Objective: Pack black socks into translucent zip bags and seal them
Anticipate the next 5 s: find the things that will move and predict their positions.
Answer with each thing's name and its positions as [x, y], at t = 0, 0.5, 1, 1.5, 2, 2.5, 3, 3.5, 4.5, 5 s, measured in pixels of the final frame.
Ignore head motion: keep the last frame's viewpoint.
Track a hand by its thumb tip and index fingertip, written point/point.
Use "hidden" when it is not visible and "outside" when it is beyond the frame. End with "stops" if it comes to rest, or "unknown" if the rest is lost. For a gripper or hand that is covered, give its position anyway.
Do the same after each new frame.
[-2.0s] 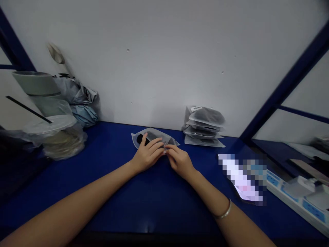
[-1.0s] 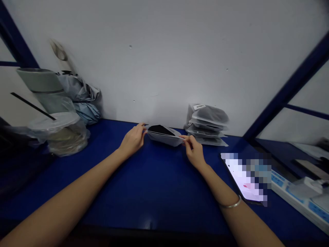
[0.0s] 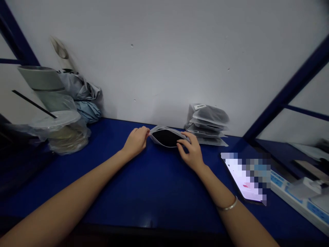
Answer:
black garment with small logo: [167, 139] [169, 144] [162, 148] [160, 146] [163, 146] [166, 145] [166, 147] [166, 145] [159, 160] [165, 149]
left hand: [148, 134]/[150, 135] [152, 134]/[152, 136] [158, 129]/[159, 134] [161, 128]/[161, 128] [160, 126]/[160, 126] [175, 134]/[171, 133] [164, 138]/[164, 139] [154, 130]/[157, 131] [162, 140]/[168, 134] [163, 132]/[166, 128]
right hand: [180, 144]/[178, 140] [175, 149]/[171, 142] [172, 149]/[165, 150] [171, 151]/[164, 152] [175, 149]/[168, 148] [179, 145]/[173, 141] [176, 147]/[170, 143] [178, 146]/[171, 143] [177, 156]/[168, 159] [161, 162]/[163, 145]

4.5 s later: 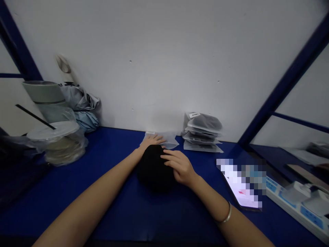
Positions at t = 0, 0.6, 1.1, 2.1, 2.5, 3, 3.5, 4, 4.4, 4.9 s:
black garment with small logo: [156, 168] [162, 157] [173, 162] [163, 164] [168, 164] [168, 191] [165, 196] stops
translucent zip bag: [205, 122] [205, 122] [205, 122] [205, 122] [205, 122] [205, 122] [205, 122] [207, 121] [188, 128] [179, 146]
black garment with large white lettering: hidden hidden hidden hidden hidden hidden hidden hidden [187, 128] [179, 145]
left hand: [159, 148]/[165, 141] [160, 140]/[163, 136] [163, 154]/[160, 148] [141, 154]/[142, 147] [144, 148]/[142, 148] [127, 147]/[139, 161] [165, 162]/[164, 169] [163, 161]/[165, 167] [164, 153]/[160, 128] [162, 150]/[169, 142]
right hand: [173, 164]/[164, 167] [157, 171]/[159, 153] [181, 144]/[188, 147] [199, 152]/[193, 140] [189, 162]/[188, 155] [207, 163]/[198, 166] [205, 135]/[208, 131] [213, 132]/[209, 124] [198, 143]/[192, 131] [174, 166]/[167, 161]

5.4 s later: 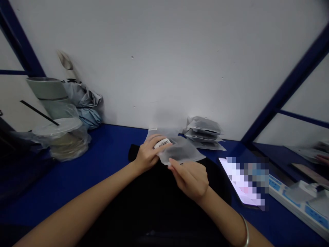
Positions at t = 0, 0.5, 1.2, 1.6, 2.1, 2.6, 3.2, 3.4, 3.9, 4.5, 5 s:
translucent zip bag: [178, 149] [168, 141] [163, 137] [171, 142] [177, 144] [164, 135] [165, 137] [165, 138] [159, 135] stops
black garment with large white lettering: [178, 148] [167, 142] [165, 135] [177, 147] [177, 148] [165, 158] [167, 162] [169, 161] [173, 149] [173, 148] [169, 149]
left hand: [162, 150]/[172, 145] [156, 139]/[163, 137] [144, 129]/[146, 136] [156, 143]/[167, 136] [162, 136]/[159, 135] [147, 129]/[147, 130] [157, 137]/[158, 136] [164, 149]/[165, 146] unknown
right hand: [171, 167]/[168, 159] [180, 152]/[179, 149] [187, 146]/[186, 143] [178, 153]/[182, 142] [191, 155]/[181, 143] [170, 167]/[163, 169] [172, 171]/[161, 163] [170, 169]/[162, 160] [180, 154]/[177, 146] [179, 146]/[184, 140] [183, 147]/[185, 140]

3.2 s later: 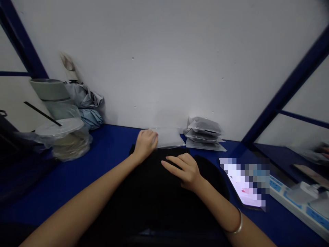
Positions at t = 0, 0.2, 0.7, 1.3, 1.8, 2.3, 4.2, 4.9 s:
translucent zip bag: [166, 138] [165, 138] [155, 136] stops
black garment with large white lettering: [167, 162] [169, 161] [173, 149] [174, 148] [169, 149] [161, 151] [177, 178] [178, 183]
left hand: [157, 137]/[159, 136] [164, 149]/[165, 146] unknown
right hand: [172, 171]/[161, 163] [171, 169]/[162, 160] [180, 155]/[177, 147] [179, 146]/[184, 140] [184, 147]/[185, 141] [181, 152]/[187, 132] [201, 147]/[198, 143] [202, 164]/[199, 161]

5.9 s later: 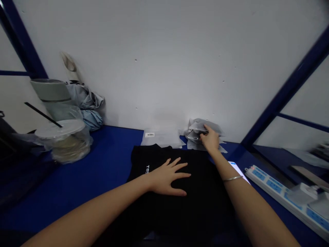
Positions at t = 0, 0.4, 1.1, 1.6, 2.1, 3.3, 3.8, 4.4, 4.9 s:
translucent zip bag: [207, 122] [206, 117] [173, 138] [173, 139] [175, 143] [174, 135] [158, 131] stops
black garment with small white lettering: hidden [207, 114] [174, 135] [173, 136] [172, 144] [173, 137] [172, 157] [180, 141] [178, 141]
left hand: [186, 198]/[193, 176] [167, 148]/[167, 137] [169, 147]/[172, 141] [168, 147]/[169, 151] [161, 139]/[164, 138] [161, 143]/[162, 143] [141, 137]/[141, 137] [153, 140]/[152, 134] [166, 137]/[171, 137]

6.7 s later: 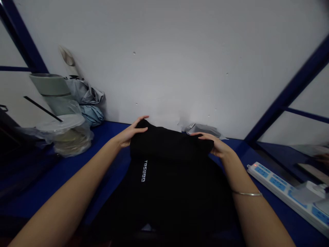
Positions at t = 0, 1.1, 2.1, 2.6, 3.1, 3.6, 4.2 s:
black garment with small white lettering: [171, 145] [175, 185] stops
translucent zip bag with black garment: [205, 130] [205, 130] [205, 130] [200, 127] [169, 140] [168, 141] [167, 145]
left hand: [148, 130]/[149, 119] [151, 147]/[155, 160] [171, 159]/[166, 169] [172, 157]/[167, 166] [173, 145]/[166, 129] [169, 141]/[171, 135] [171, 143]/[175, 140]

